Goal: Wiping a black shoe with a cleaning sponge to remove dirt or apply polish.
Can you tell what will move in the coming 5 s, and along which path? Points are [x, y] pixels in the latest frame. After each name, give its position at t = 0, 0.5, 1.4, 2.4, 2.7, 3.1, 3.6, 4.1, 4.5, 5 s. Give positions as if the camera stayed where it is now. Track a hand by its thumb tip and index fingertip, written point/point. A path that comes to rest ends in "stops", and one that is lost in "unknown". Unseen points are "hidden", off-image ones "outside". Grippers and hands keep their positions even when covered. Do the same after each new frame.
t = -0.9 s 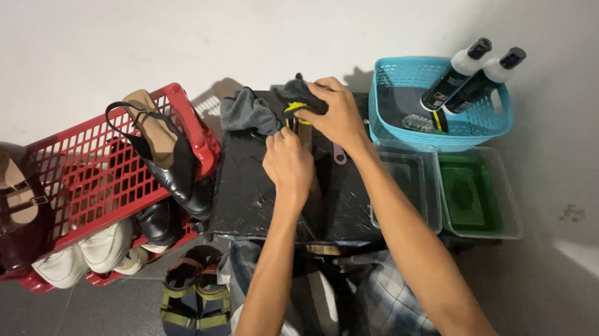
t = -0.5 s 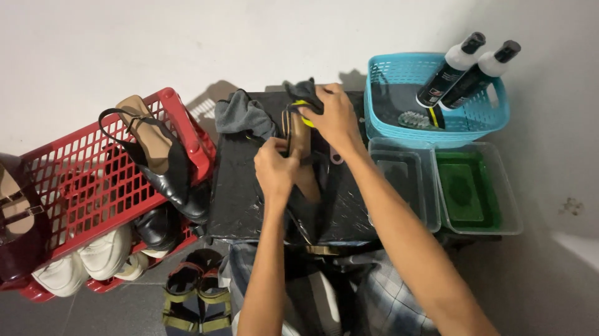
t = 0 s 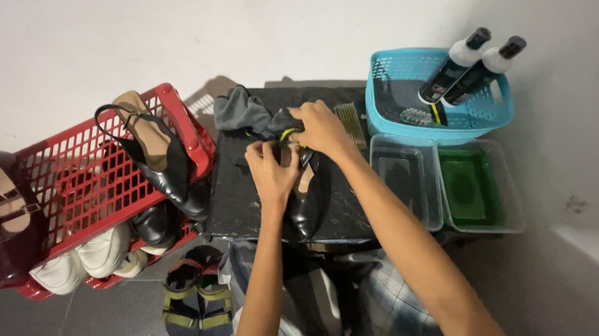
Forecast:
dark grey and yellow cleaning sponge: [287, 126] [289, 103] [288, 112] [284, 128] [287, 125] [288, 126] [284, 121] [288, 123] [284, 112] [286, 111]
right hand: [290, 137]/[292, 111] [280, 115]/[286, 95] [276, 124]/[283, 104] [295, 139]/[290, 110] [300, 132]/[295, 107] [303, 131]/[289, 110] [283, 137]/[286, 109] [287, 132]/[289, 105] [282, 122]/[290, 97] [280, 120]/[301, 93]

